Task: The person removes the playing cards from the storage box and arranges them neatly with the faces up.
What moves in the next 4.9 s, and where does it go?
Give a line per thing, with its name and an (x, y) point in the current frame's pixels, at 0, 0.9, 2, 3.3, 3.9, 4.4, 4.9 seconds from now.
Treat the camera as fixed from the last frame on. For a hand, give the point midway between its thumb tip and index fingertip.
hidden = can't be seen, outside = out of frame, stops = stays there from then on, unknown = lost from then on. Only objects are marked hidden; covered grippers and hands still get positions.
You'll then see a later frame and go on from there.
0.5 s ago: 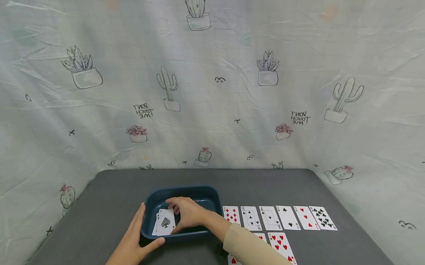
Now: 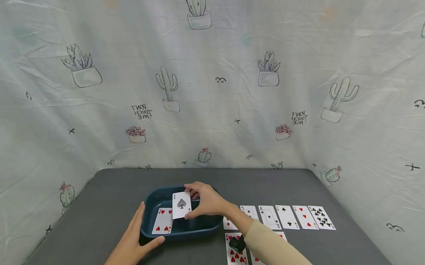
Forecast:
ace of spades card: (181, 204) (271, 228) (302, 246) stops
right hand: (181, 203) (272, 228) (305, 247) (183, 217) (164, 219) (162, 223) (161, 223)

